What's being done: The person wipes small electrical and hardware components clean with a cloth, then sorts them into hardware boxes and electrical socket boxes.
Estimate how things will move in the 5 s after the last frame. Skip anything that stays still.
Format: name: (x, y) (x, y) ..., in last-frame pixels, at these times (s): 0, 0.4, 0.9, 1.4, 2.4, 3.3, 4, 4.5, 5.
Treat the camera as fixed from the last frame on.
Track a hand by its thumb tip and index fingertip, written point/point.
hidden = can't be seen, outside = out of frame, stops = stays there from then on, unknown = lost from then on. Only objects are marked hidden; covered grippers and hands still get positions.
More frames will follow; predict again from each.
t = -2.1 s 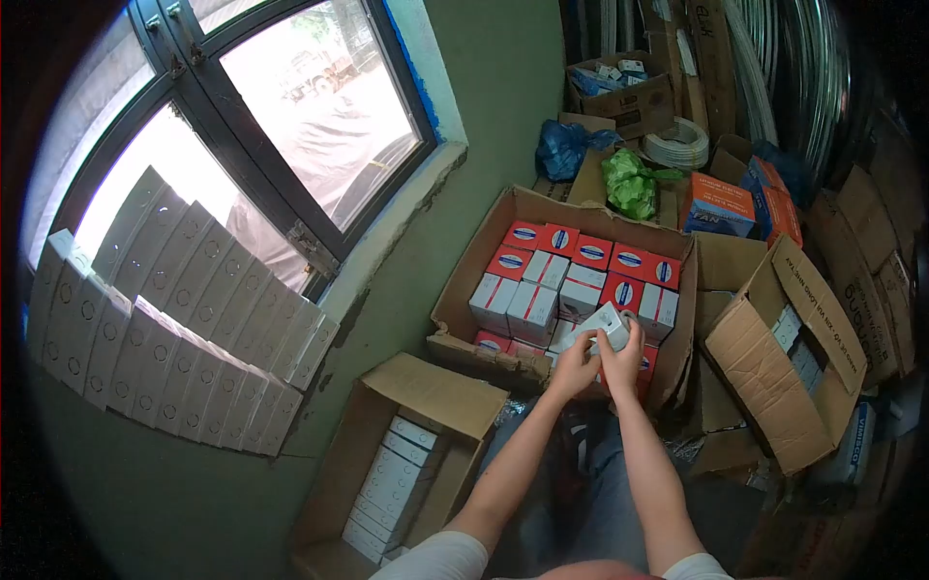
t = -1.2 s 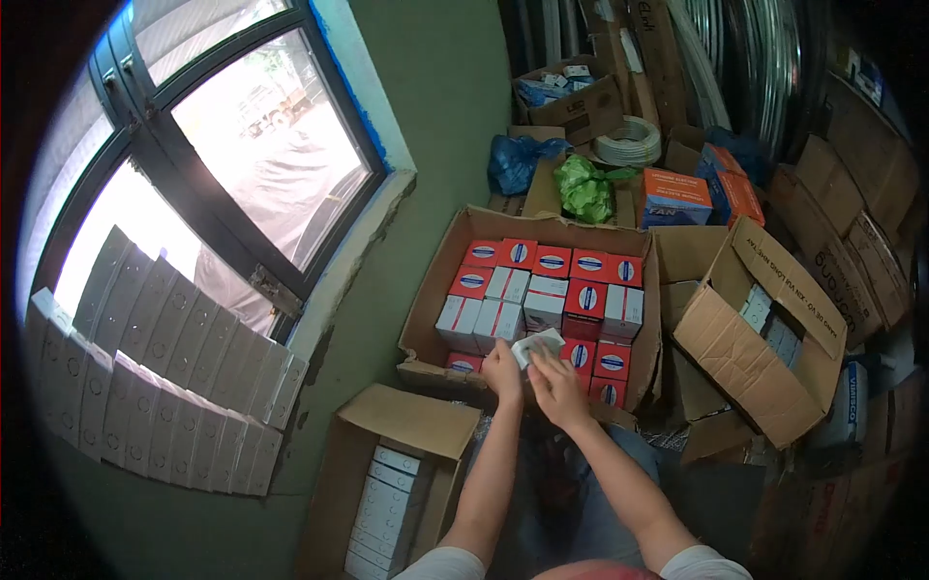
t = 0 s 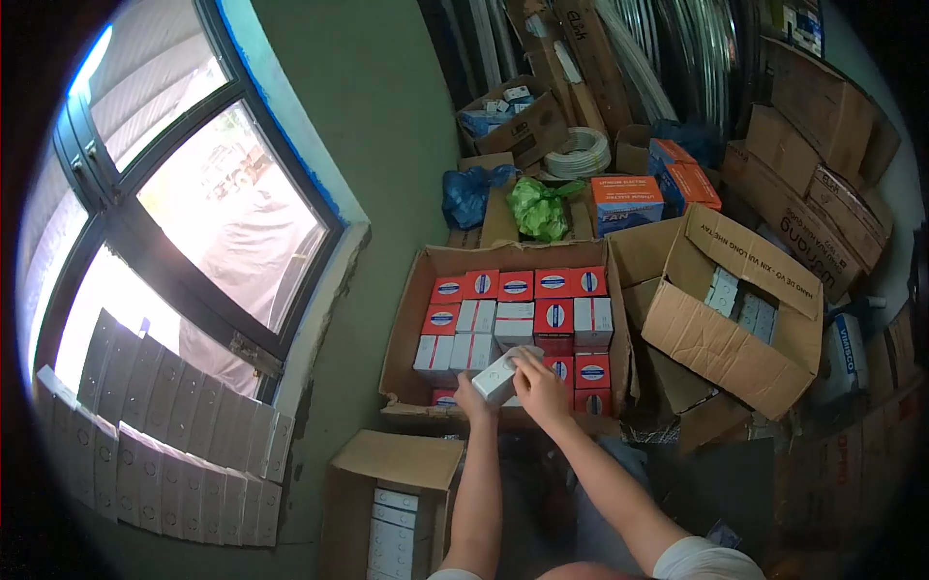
white square electrical socket box: (498, 377) (495, 375) (533, 361) (519, 373) (491, 373) (507, 358) (481, 356) (509, 361) (498, 370)
grey-green wiping cloth: (525, 355) (520, 353) (554, 337) (526, 345) (508, 350) (485, 372) (494, 359) (495, 372) (517, 359)
left hand: (463, 370)/(479, 371) (462, 370)/(477, 370) (511, 366)/(525, 362) (521, 388)/(522, 366) (451, 372)/(477, 381) (451, 368)/(484, 377) (470, 358)/(484, 357) (464, 369)/(485, 368) (461, 369)/(481, 362)
right hand: (518, 374)/(516, 361) (512, 380)/(513, 356) (553, 340)/(549, 333) (529, 356)/(524, 343) (517, 377)/(501, 352) (502, 395)/(486, 372) (499, 378)/(495, 371) (489, 382)/(492, 372) (515, 370)/(510, 360)

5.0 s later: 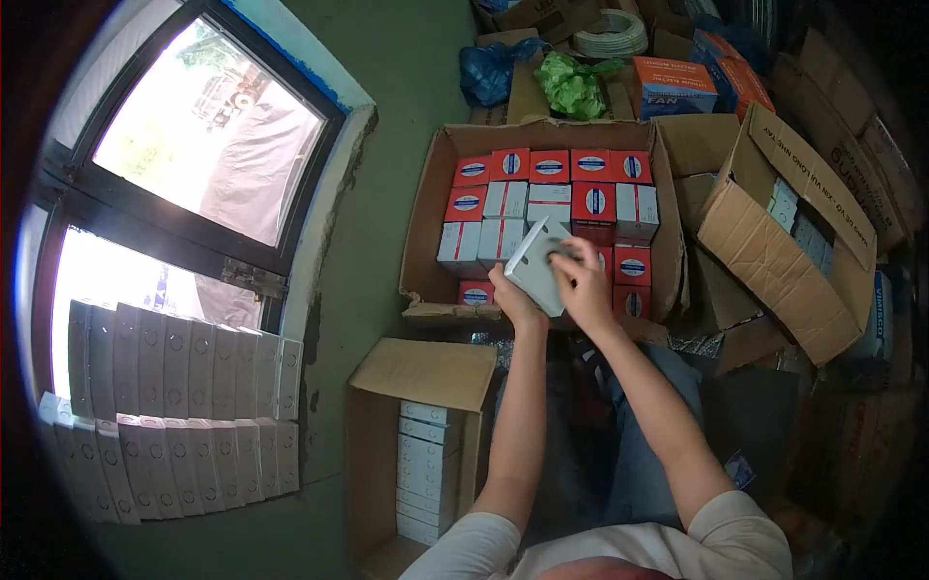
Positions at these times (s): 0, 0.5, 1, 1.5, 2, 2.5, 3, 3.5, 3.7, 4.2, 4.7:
white square electrical socket box: (537, 265) (544, 265) (544, 261) (503, 262) (497, 263) (513, 265) (508, 261) (489, 260) (507, 262) (520, 273) (534, 280)
grey-green wiping cloth: (562, 254) (566, 250) (544, 262) (526, 279) (524, 275) (559, 240) (534, 263) (511, 291) (550, 241) (565, 251) (575, 251)
left hand: (494, 265)/(517, 255) (498, 262)/(519, 257) (491, 267)/(512, 256) (466, 277)/(480, 249) (468, 276)/(479, 249) (485, 262)/(501, 238) (490, 261)/(503, 244) (493, 267)/(492, 252) (515, 260)/(511, 242) (473, 266)/(497, 252) (488, 263)/(509, 261)
right hand: (559, 267)/(553, 254) (566, 265)/(558, 253) (549, 285)/(540, 273) (534, 302)/(527, 290) (532, 296)/(524, 284) (563, 261)/(561, 250) (552, 287)/(543, 278) (522, 315)/(519, 309) (556, 268)/(555, 260) (570, 261)/(563, 248) (571, 261)/(568, 246)

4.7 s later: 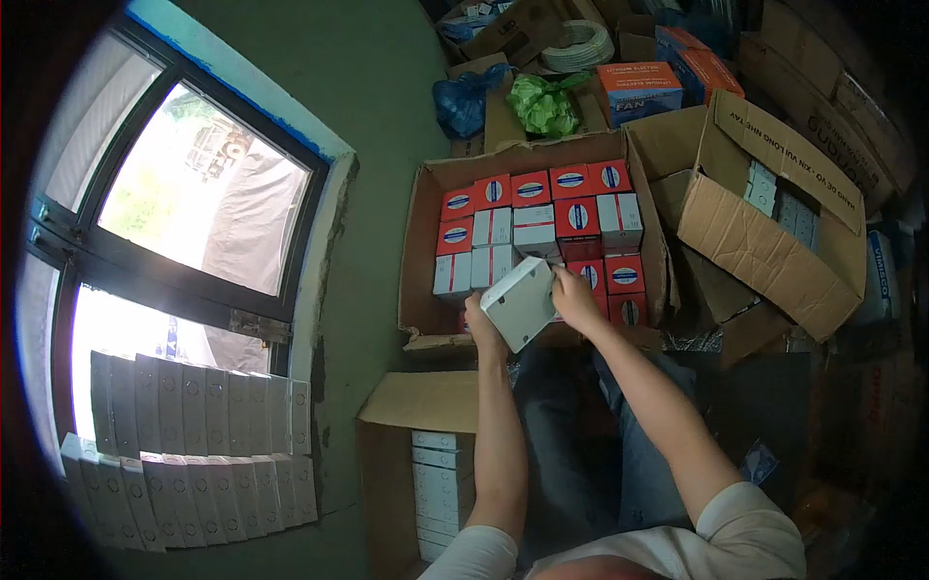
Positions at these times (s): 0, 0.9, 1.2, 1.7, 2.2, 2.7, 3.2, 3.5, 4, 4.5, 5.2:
white square electrical socket box: (520, 303) (505, 291) (501, 291) (505, 266) (527, 274) (527, 270) (527, 276) (512, 274) (522, 262) (551, 253) (538, 285)
grey-green wiping cloth: (556, 270) (516, 287) (520, 271) (513, 276) (528, 271) (543, 280) (541, 283) (539, 299) (542, 285) (549, 281) (580, 280)
left hand: (472, 292)/(493, 288) (462, 297)/(482, 282) (467, 296)/(487, 276) (468, 273)/(500, 255) (497, 268)/(520, 261) (496, 274)/(517, 267) (492, 277)/(506, 270) (478, 278)/(498, 268) (500, 274)/(512, 255) (517, 278)/(537, 262) (478, 285)/(512, 296)
right hand: (553, 280)/(549, 266) (519, 311)/(507, 293) (522, 296)/(516, 277) (517, 288)/(512, 269) (525, 286)/(530, 262) (521, 287)/(542, 268) (517, 290)/(540, 274) (523, 314)/(535, 291) (521, 295)/(542, 276) (549, 249)/(563, 250) (571, 246)/(552, 267)

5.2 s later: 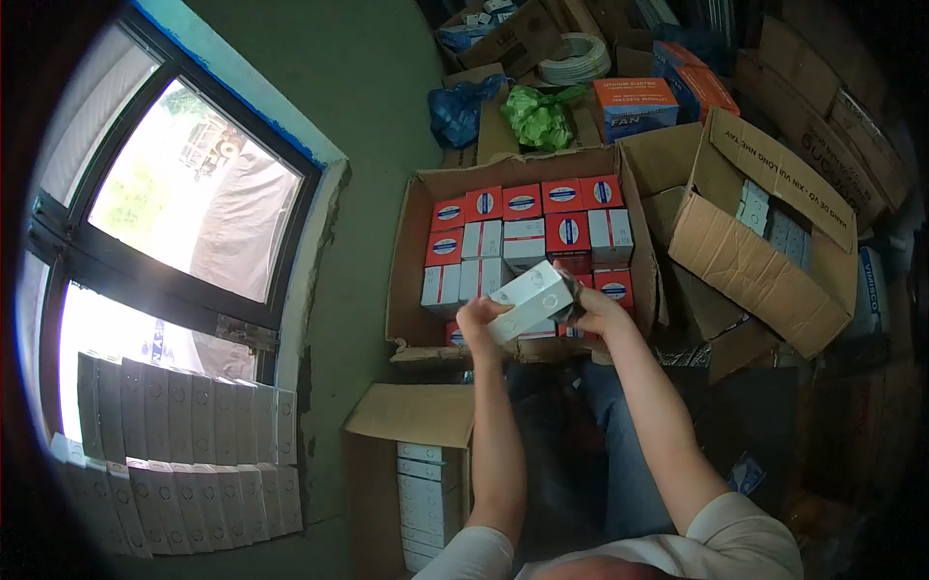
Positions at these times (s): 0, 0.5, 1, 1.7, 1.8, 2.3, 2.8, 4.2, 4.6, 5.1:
white square electrical socket box: (528, 302) (523, 311) (525, 297) (539, 330) (545, 335) (517, 410) (293, 452) (72, 369) hidden hidden
grey-green wiping cloth: (570, 297) (571, 295) (569, 287) (564, 299) (569, 309) (554, 358) (501, 427) (560, 349) stops
left hand: (468, 300)/(502, 312) (462, 296)/(491, 317) (469, 282)/(482, 269) (509, 311)/(524, 307) (515, 314)/(527, 309) (497, 443)/(487, 400) (299, 521)/(253, 484) (87, 396)/(56, 375) (119, 402)/(71, 376) (465, 556)/(456, 557)
right hand: (562, 263)/(542, 283) (557, 263)/(534, 287) (554, 279)/(555, 266) (560, 319)/(548, 275) (565, 328)/(549, 285) (562, 375)/(538, 363) (492, 427)/(493, 403) (567, 318)/(552, 326) (569, 316)/(553, 325) (563, 330)/(556, 329)

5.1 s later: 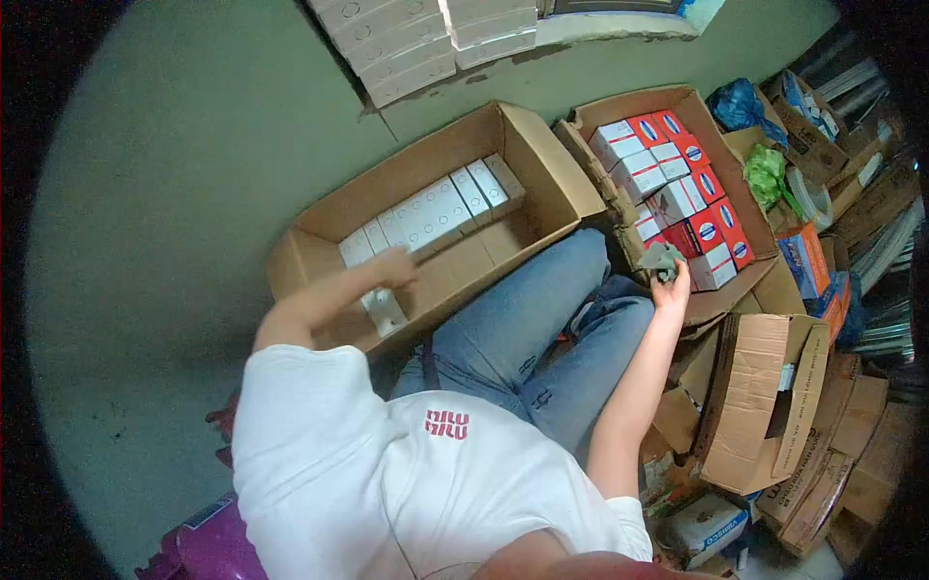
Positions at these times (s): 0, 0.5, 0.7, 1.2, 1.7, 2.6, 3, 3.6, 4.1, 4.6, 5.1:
grey-green wiping cloth: (660, 261) (656, 261) (666, 263) (731, 224) (718, 213) (717, 213) (713, 207) (748, 259) (730, 234) (713, 208) (711, 214)
white square electrical socket box: (383, 310) (400, 293) (461, 217) (717, 189) (703, 222) (698, 223) (697, 224) (722, 264) (704, 240) (696, 216) (696, 217)
left hand: (409, 286)/(400, 280) (411, 291)/(392, 282) (427, 235)/(435, 216) (705, 203)/(701, 190) (708, 195)/(696, 222) (707, 200)/(696, 221) (701, 192)/(695, 217) (723, 259)/(718, 262) (710, 220)/(716, 230) (689, 175)/(695, 211) (693, 176)/(695, 215)
right hand: (678, 256)/(673, 251) (664, 257)/(668, 252) (668, 261)/(677, 247) (727, 224)/(743, 218) (708, 230)/(728, 211) (728, 223)/(730, 216) (722, 218)/(722, 210) (752, 272)/(743, 254) (732, 231)/(736, 233) (713, 213)/(719, 210) (710, 222)/(719, 215)

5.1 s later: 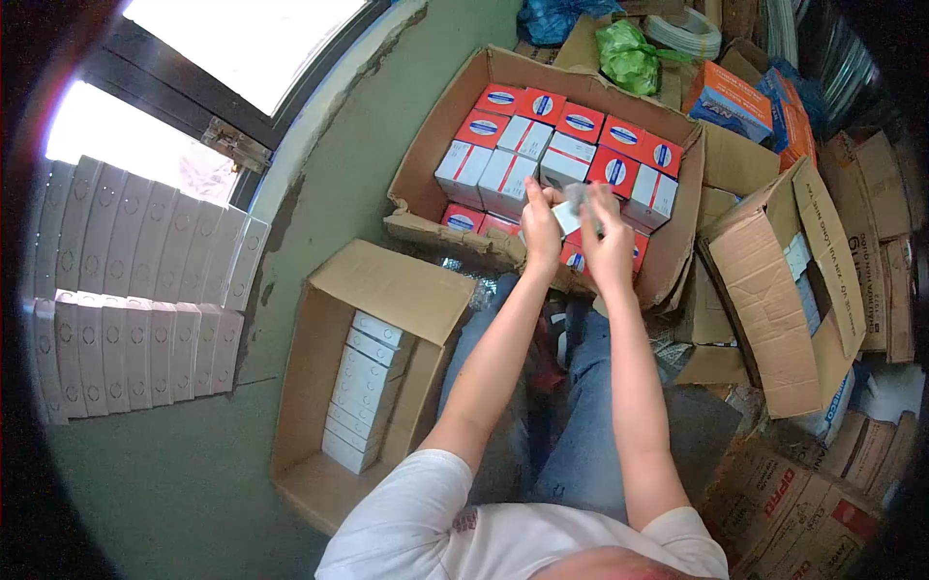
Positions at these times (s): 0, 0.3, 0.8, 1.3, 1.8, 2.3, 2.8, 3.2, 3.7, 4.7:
grey-green wiping cloth: (581, 197) (582, 189) (581, 193) (631, 199) (584, 198) (587, 193) (596, 189) (575, 194) (555, 198) (638, 188)
white square electrical socket box: (566, 217) (569, 219) (569, 222) (605, 238) (573, 217) (566, 203) (566, 208) (582, 192) (584, 186) (594, 208)
left hand: (524, 179)/(566, 214) (519, 180)/(562, 217) (520, 182)/(564, 215) (609, 219)/(610, 209) (540, 189)/(562, 201) (515, 179)/(551, 205) (506, 177)/(542, 212) (529, 176)/(558, 208) (511, 174)/(551, 202) (561, 186)/(566, 203)
right hand: (586, 210)/(592, 189) (592, 200)/(600, 179) (591, 202)/(600, 180) (638, 198)/(630, 190) (600, 200)/(601, 183) (595, 201)/(598, 178) (604, 199)/(609, 178) (585, 200)/(591, 176) (564, 207)/(566, 184) (647, 195)/(627, 190)

